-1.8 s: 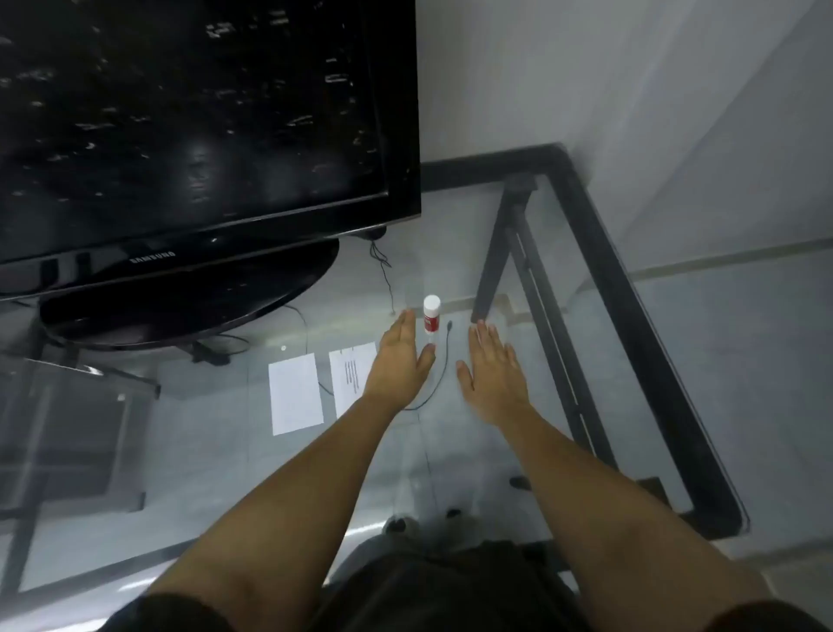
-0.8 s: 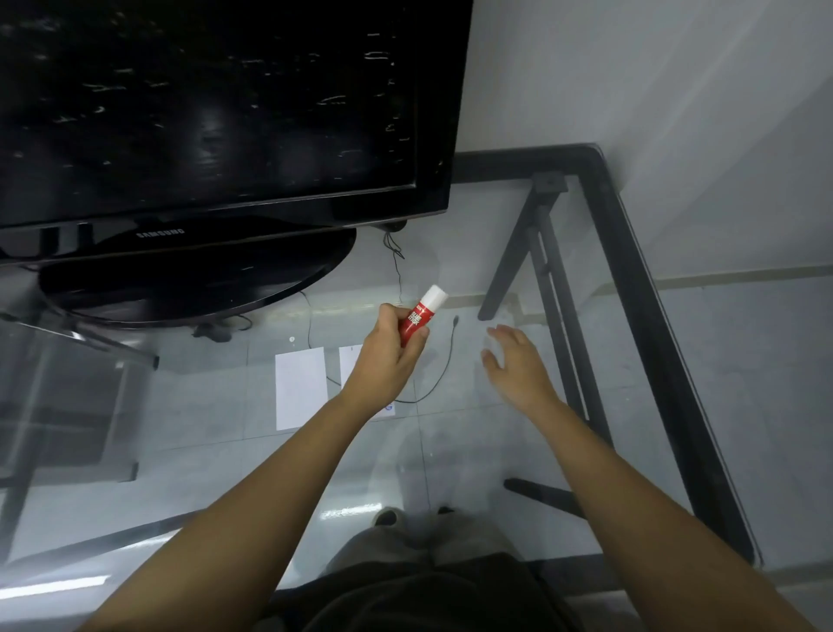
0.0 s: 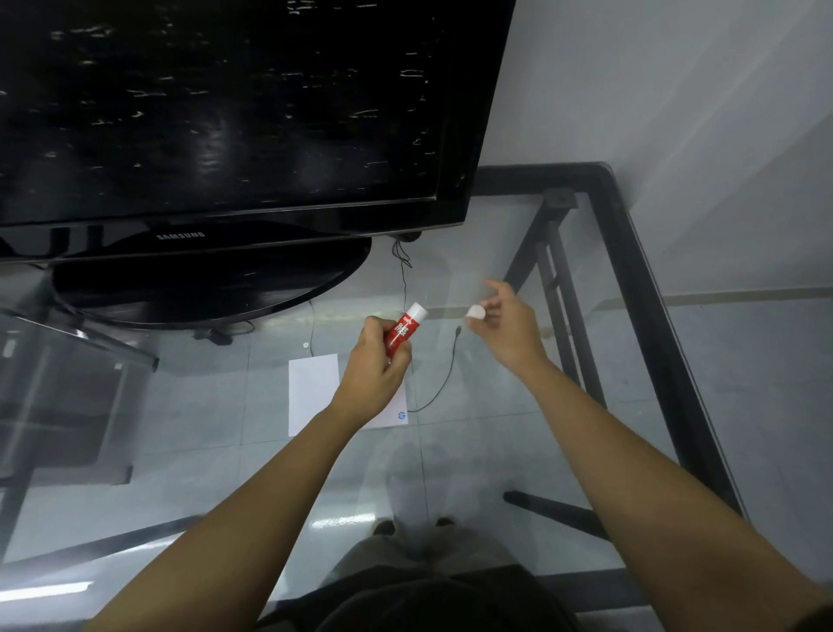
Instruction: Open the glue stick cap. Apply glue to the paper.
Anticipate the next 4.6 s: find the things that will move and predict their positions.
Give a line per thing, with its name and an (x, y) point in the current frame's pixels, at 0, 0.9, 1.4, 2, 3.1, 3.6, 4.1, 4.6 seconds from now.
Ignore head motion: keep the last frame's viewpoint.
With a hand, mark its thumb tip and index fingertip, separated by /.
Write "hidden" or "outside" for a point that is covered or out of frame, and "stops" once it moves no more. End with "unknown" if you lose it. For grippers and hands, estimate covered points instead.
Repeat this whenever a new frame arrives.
red glue stick: (402, 331) (428, 308) (447, 310) (442, 311) (427, 307) (357, 327) (344, 363) (366, 372)
left hand: (406, 340)/(398, 332) (439, 324)/(423, 316) (430, 330)/(425, 329) (424, 340)/(412, 333) (402, 341)/(381, 311) (351, 353)/(331, 343) (332, 382)/(320, 367) (345, 369)/(358, 364)
right hand: (466, 318)/(481, 284) (450, 299)/(446, 303) (460, 286)/(448, 291) (457, 291)/(449, 292) (443, 290)/(443, 304) (404, 346)/(428, 305) (406, 403)/(411, 360) (431, 414)/(435, 366)

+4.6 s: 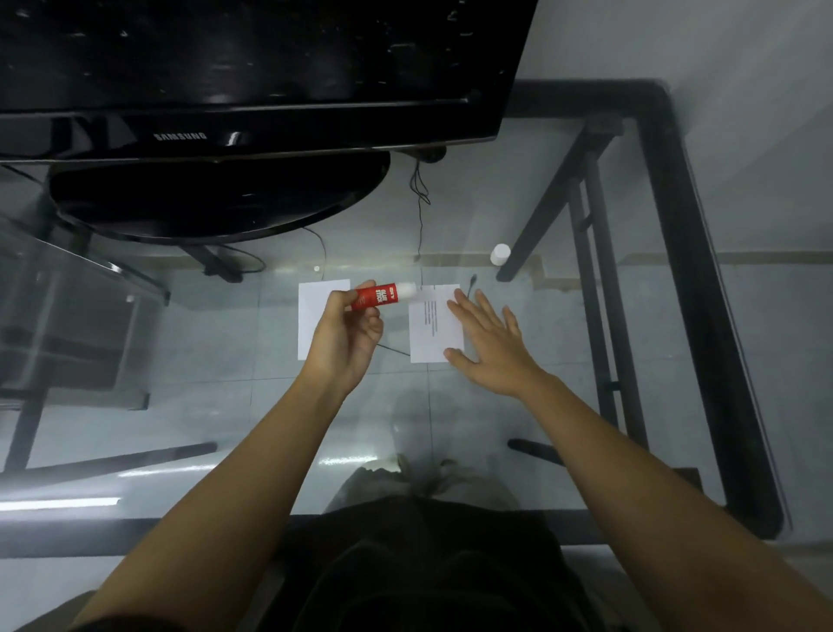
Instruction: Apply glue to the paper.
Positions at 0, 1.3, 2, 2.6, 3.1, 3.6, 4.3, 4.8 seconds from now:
red glue stick: (380, 295) (404, 286) (412, 288) (418, 261) (430, 298) (437, 314) (444, 298) (443, 308)
left hand: (358, 291)/(372, 286) (424, 309)/(414, 301) (432, 306)/(423, 299) (437, 280)/(426, 274) (444, 314)/(432, 306) (448, 334)/(436, 326) (457, 311)/(447, 301) (455, 326)/(444, 319)
right hand: (447, 346)/(453, 297) (444, 351)/(454, 297) (450, 343)/(453, 294) (453, 352)/(458, 292) (453, 352)/(464, 292) (453, 351)/(477, 292) stops

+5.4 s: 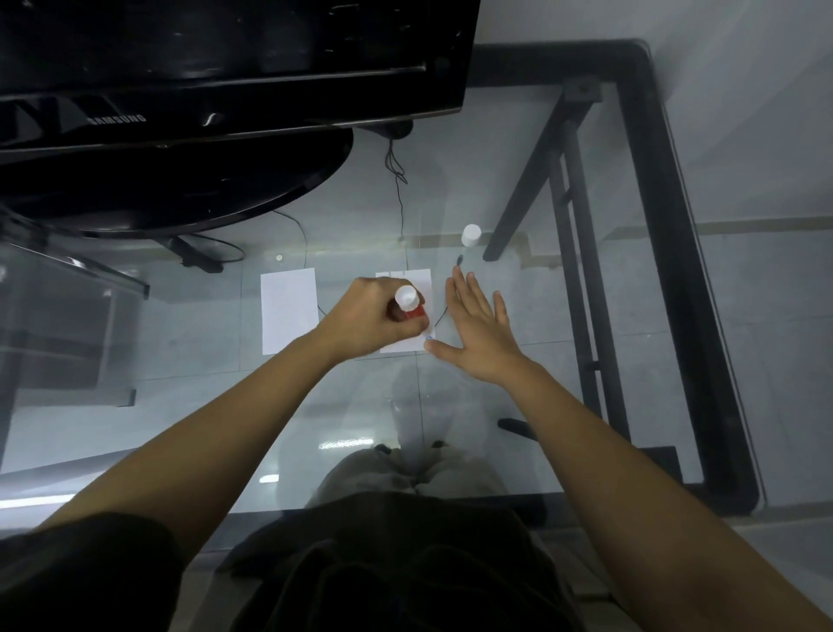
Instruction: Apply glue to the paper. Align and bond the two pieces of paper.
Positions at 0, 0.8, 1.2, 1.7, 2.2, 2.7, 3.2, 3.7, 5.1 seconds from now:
red glue stick: (410, 302) (384, 265) (367, 263) (433, 200) (445, 211) stops
white paper with printed text: (406, 326) (406, 326) (406, 326) (406, 326) (406, 326) (406, 326) (406, 326) (416, 299) (413, 270)
blank white paper: (289, 309) (289, 309) (289, 309) (289, 309) (289, 309) (289, 309) (289, 309) (254, 302) (368, 328)
left hand: (424, 322)/(414, 315) (402, 284)/(391, 274) (360, 263)/(364, 262) (442, 223)/(432, 196) (427, 229)/(424, 189) (394, 302)/(383, 275) (383, 293)/(364, 261) (329, 297)/(333, 272) (399, 256)/(398, 270)
right hand: (424, 338)/(448, 275) (426, 340)/(449, 275) (424, 340)/(437, 281) (425, 340)/(433, 284) (425, 340)/(433, 283) (426, 339)/(433, 282) (425, 336)/(439, 274) (446, 292)/(451, 278) (434, 299)/(429, 283)

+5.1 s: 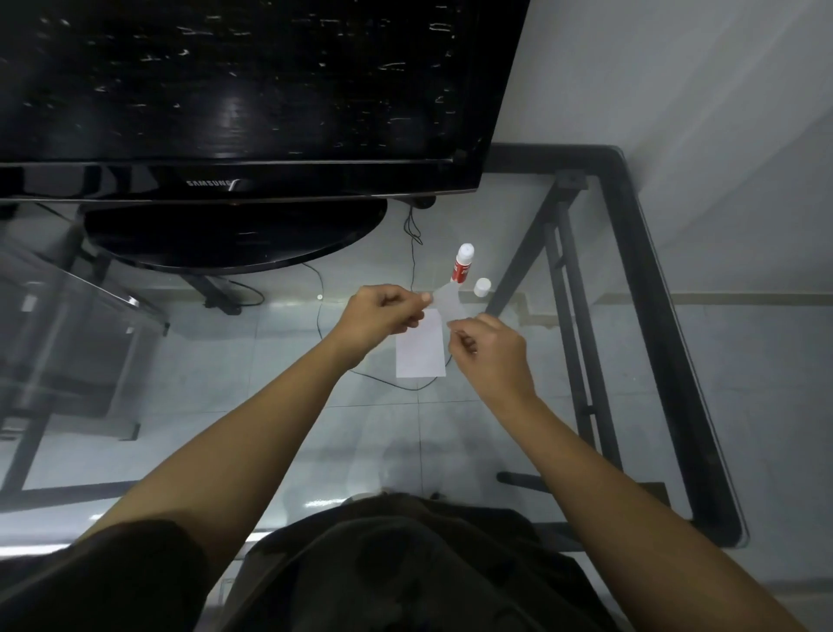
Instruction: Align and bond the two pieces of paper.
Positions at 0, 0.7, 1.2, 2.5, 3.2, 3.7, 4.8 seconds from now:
white paper with printed text: (446, 304) (426, 348) (420, 337) stops
left hand: (429, 297)/(426, 308) (395, 326)/(398, 331) (394, 316)/(397, 316) (398, 320)/(376, 310) (402, 317)/(376, 310) (406, 338)/(359, 314) (404, 383)/(408, 339)
right hand: (454, 334)/(451, 321) (449, 320)/(449, 321) (439, 315)/(443, 315) (439, 312)/(442, 317) (429, 337)/(426, 307) (428, 345)/(427, 308) (430, 345)/(427, 309)

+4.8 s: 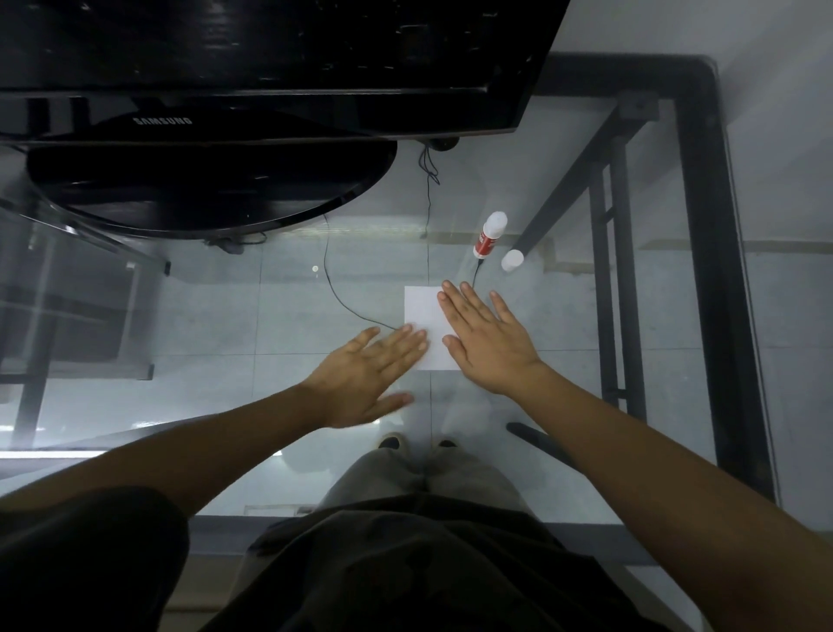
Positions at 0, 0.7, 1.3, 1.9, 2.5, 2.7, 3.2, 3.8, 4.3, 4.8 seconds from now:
left hand: (414, 381)/(420, 326) (422, 343)/(413, 298) (423, 343)/(414, 297) (421, 343)/(414, 298) (421, 342)/(412, 299) (423, 344)/(414, 299) (413, 357)/(421, 310) (408, 362)/(434, 319) (415, 371)/(441, 329) (417, 332)/(432, 287)
right hand: (446, 331)/(445, 286) (443, 395)/(439, 352) (465, 365)/(462, 318) (443, 352)/(436, 306) (457, 327)/(458, 281) (451, 332)/(448, 286) (445, 352)/(454, 298) (444, 354)/(454, 300) (442, 352)/(464, 294) (444, 349)/(473, 293)

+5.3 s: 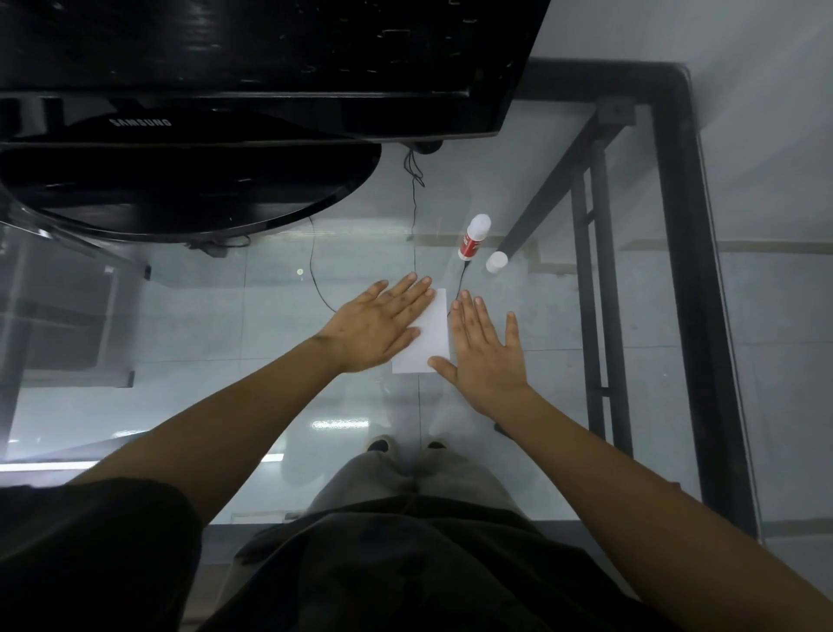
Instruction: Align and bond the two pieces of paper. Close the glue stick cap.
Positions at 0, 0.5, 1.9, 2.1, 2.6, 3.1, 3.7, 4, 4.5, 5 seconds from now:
red glue stick: (472, 238) (472, 238) (426, 195) (447, 213) (455, 201) (458, 184) (437, 195) (449, 182) (443, 190) (395, 224)
left hand: (418, 326)/(426, 282) (408, 348)/(397, 303) (398, 198)/(397, 221) (423, 224)/(415, 242) (381, 190)/(420, 217) (376, 177)/(414, 229) (385, 185)/(402, 295) (376, 174)/(421, 248) (436, 237)/(406, 184) (391, 257)/(366, 224)
right hand: (432, 352)/(458, 296) (428, 351)/(445, 295) (478, 201)/(457, 195) (455, 192)/(440, 200) (498, 154)/(483, 151) (513, 129)/(501, 124) (494, 131)/(492, 121) (505, 121)/(499, 108) (492, 136)/(473, 151) (494, 265)/(495, 228)

